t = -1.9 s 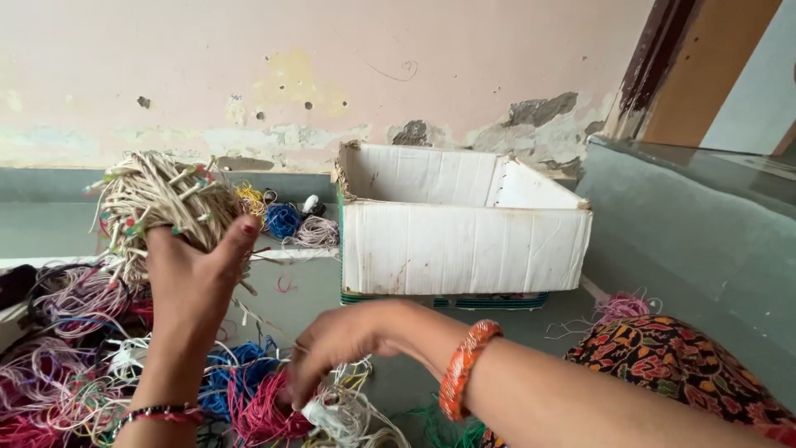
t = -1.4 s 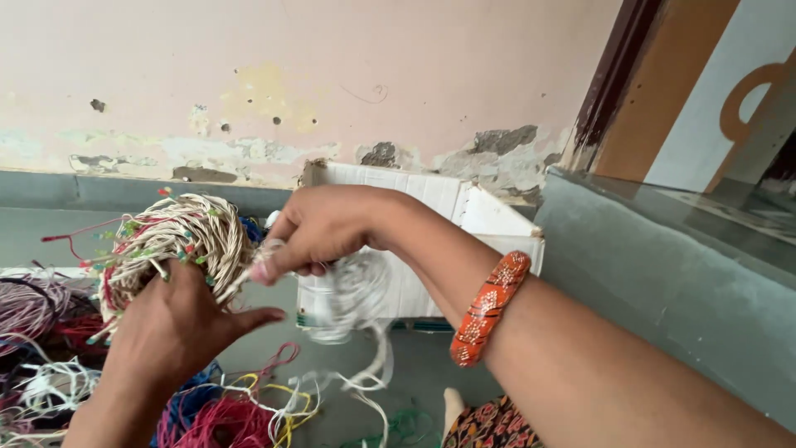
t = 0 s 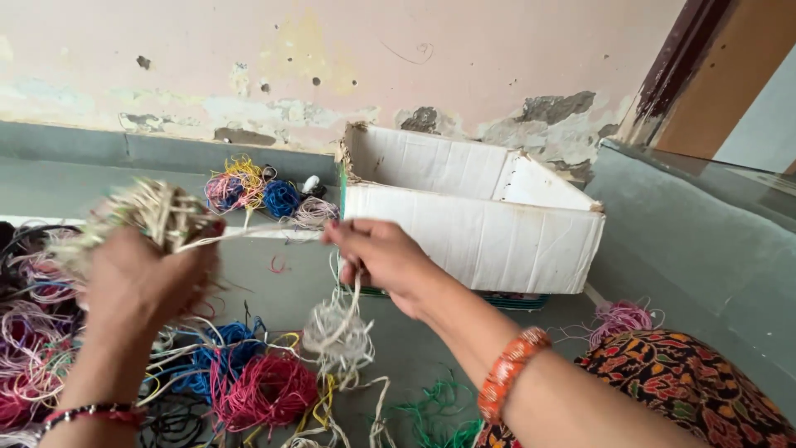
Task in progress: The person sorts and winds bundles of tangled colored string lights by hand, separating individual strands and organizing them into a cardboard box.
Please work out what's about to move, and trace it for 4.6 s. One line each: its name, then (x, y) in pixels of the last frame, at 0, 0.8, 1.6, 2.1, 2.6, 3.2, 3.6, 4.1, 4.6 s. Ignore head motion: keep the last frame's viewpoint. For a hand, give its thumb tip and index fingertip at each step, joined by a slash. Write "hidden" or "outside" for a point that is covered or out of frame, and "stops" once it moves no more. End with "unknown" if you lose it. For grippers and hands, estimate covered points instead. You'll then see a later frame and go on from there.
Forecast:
cream string light bundle: (147, 236) (193, 257) (120, 214) (244, 254) (189, 244) (157, 263) (228, 305) (234, 297) (218, 264)
left hand: (209, 227)/(185, 266) (123, 198)/(176, 197) (234, 209)/(198, 212) (294, 274)/(256, 288) (227, 240)/(217, 263) (187, 242)/(181, 288) (229, 260)/(258, 284) (214, 244)/(248, 262) (148, 206)/(199, 212)
right hand: (334, 232)/(324, 250) (275, 266)/(279, 275) (258, 364)/(279, 362) (306, 193)/(310, 213) (268, 242)/(276, 207) (298, 254)/(299, 265) (287, 194)/(293, 181) (298, 255)/(283, 233) (317, 201)/(261, 248)

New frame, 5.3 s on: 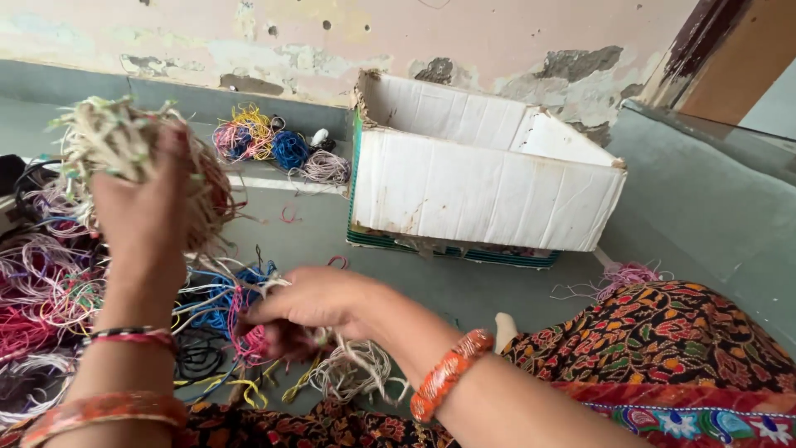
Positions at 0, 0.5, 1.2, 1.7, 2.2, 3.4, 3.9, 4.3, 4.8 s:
cream string light bundle: (143, 168) (219, 203) (190, 131) outside (243, 81) outside outside outside (181, 5)
left hand: (176, 133)/(174, 143) (296, 245)/(245, 246) (98, 28)/(161, 41) outside outside/(267, 102) outside outside outside outside/(238, 39)
right hand: (244, 317)/(260, 339) (295, 162)/(309, 179) (292, 130)/(294, 163) (217, 139)/(211, 159) (266, 20)/(281, 45) outside outside outside/(231, 52) outside

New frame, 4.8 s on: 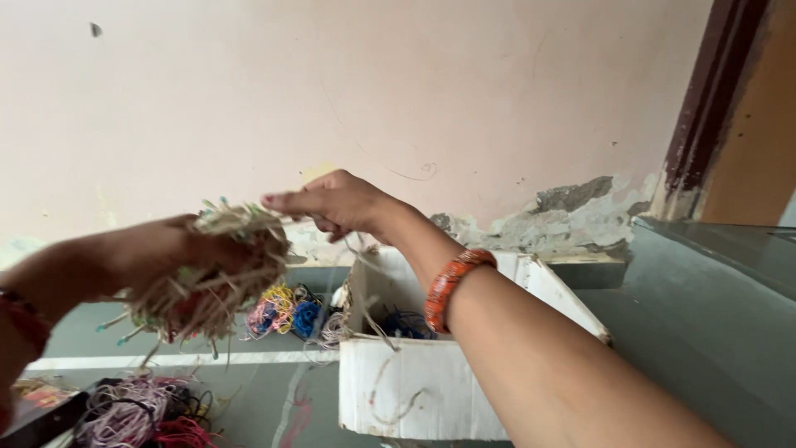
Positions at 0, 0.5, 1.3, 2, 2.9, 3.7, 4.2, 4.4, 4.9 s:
cream string light bundle: (209, 274) (245, 225) (199, 160) (252, 267) (259, 150) (237, 280) (238, 175) (241, 179) (192, 256)
left hand: (261, 249)/(256, 274) (218, 160)/(252, 171) (238, 104)/(237, 134) (296, 265)/(273, 291) (278, 123)/(283, 158) (271, 224)/(266, 263) (197, 112)/(245, 137) (239, 124)/(256, 167) (248, 219)/(232, 264)
right hand: (270, 202)/(303, 231) (321, 198)/(286, 228) (250, 253)/(236, 264) (328, 232)/(332, 221) (229, 267)/(236, 297) (278, 203)/(301, 211) (275, 294)/(295, 319) (227, 320)/(267, 340) (283, 199)/(296, 213)

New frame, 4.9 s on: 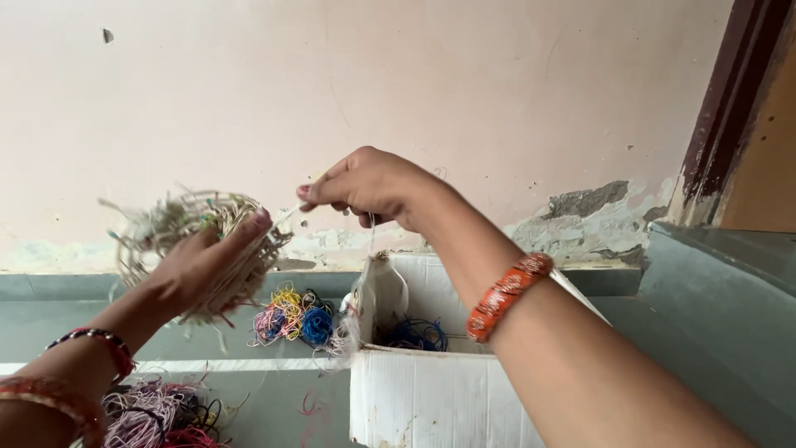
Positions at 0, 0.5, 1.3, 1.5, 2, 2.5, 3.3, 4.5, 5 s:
cream string light bundle: (199, 255) (252, 240) (236, 267) (268, 284) (365, 264) (422, 300) (520, 340) stops
left hand: (256, 218)/(239, 263) (224, 172)/(266, 191) (235, 202)/(262, 248) (281, 245)/(288, 278) (324, 207)/(355, 217) (408, 244)/(409, 269) (402, 327)/(397, 302) (432, 311)/(443, 280) (400, 316)/(395, 298)
right hand: (292, 198)/(305, 212) (325, 223)/(309, 256) (275, 176)/(278, 212) (277, 183)/(284, 203) (403, 231)/(360, 248) (441, 278)/(438, 285) (448, 339)/(458, 310) (447, 310)/(448, 294) (422, 315)/(418, 311)

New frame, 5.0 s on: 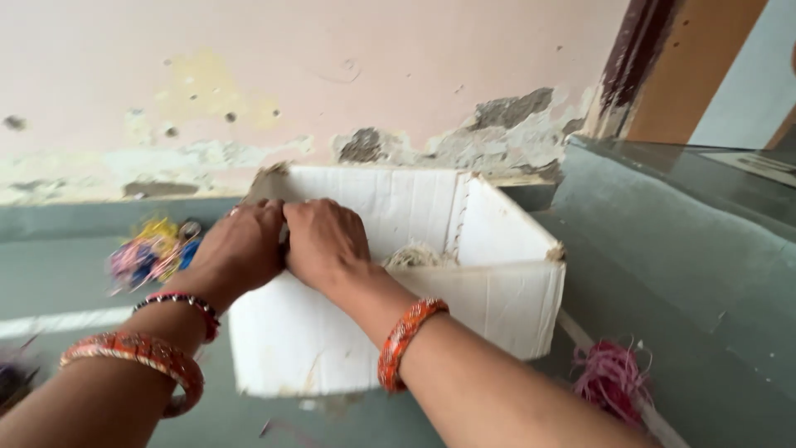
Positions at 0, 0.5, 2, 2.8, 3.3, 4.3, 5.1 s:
left hand: (280, 243)/(273, 222) (198, 353)/(193, 325) outside/(147, 436) outside/(194, 426) (37, 400)/(103, 368) outside outside
right hand: (303, 238)/(298, 234) (197, 365)/(197, 340) outside outside/(241, 408) outside/(173, 426) outside (95, 97)/(164, 68)

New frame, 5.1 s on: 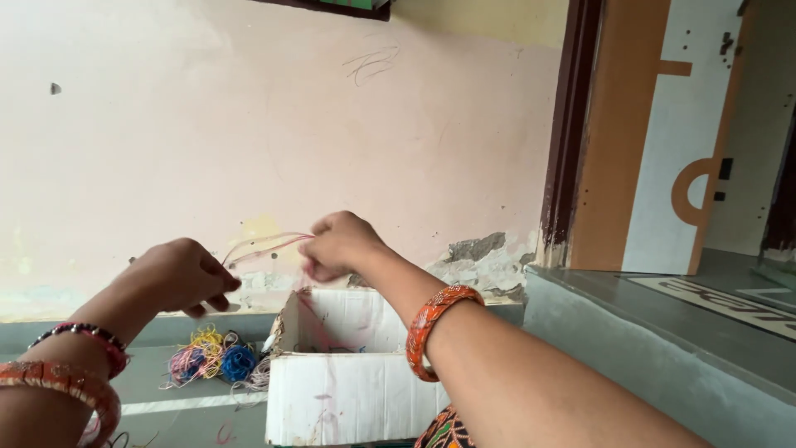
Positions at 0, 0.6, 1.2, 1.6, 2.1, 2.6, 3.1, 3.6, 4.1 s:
pink-red string light bundle: (267, 245) (245, 239) (246, 238) (276, 246) (253, 226) (231, 250) (276, 234) (235, 215) (275, 253)
left hand: (241, 284)/(231, 289) (240, 218)/(247, 250) (250, 207)/(247, 265) (262, 235)/(265, 273) (223, 206)/(251, 199) (180, 204)/(200, 187) (267, 227)/(268, 276) (202, 184)/(222, 180) (263, 241)/(266, 266)
right hand: (302, 251)/(312, 239) (253, 226)/(244, 247) (248, 221)/(252, 262) (296, 221)/(296, 226) (258, 220)/(237, 252) (236, 259)/(234, 289) (283, 224)/(292, 253) (252, 232)/(238, 251) (291, 231)/(294, 264)

